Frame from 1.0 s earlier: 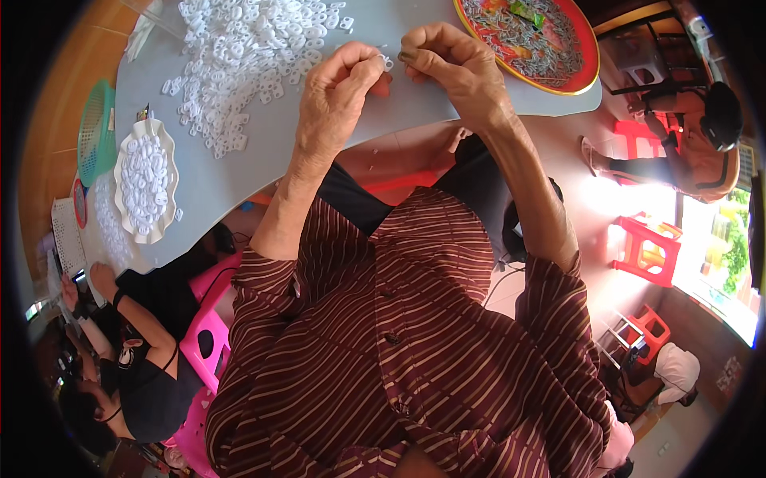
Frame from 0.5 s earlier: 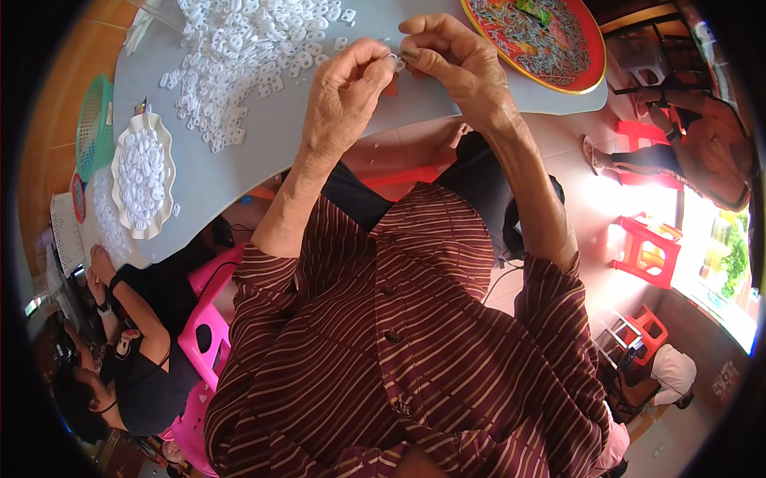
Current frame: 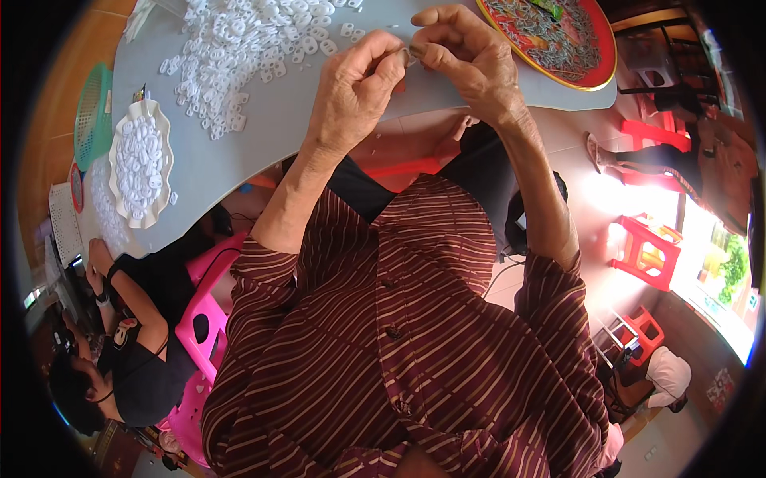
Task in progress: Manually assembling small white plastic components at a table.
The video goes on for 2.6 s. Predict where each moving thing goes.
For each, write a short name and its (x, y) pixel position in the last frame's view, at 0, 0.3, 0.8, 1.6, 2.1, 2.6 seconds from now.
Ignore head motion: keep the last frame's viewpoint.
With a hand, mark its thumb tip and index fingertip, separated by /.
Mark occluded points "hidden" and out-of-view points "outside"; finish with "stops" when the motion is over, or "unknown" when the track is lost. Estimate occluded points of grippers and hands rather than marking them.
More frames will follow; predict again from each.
left hand: (406, 54)/(401, 61) (403, 55)/(400, 59) (404, 51)/(401, 54) (324, 23)/(329, 13) (310, 50)/(322, 27) (327, 49)/(326, 41)
right hand: (420, 50)/(416, 23) (416, 48)/(412, 44) (419, 33)/(413, 42) (418, 44)/(415, 44) (420, 49)/(416, 45) (413, 50)/(413, 45)

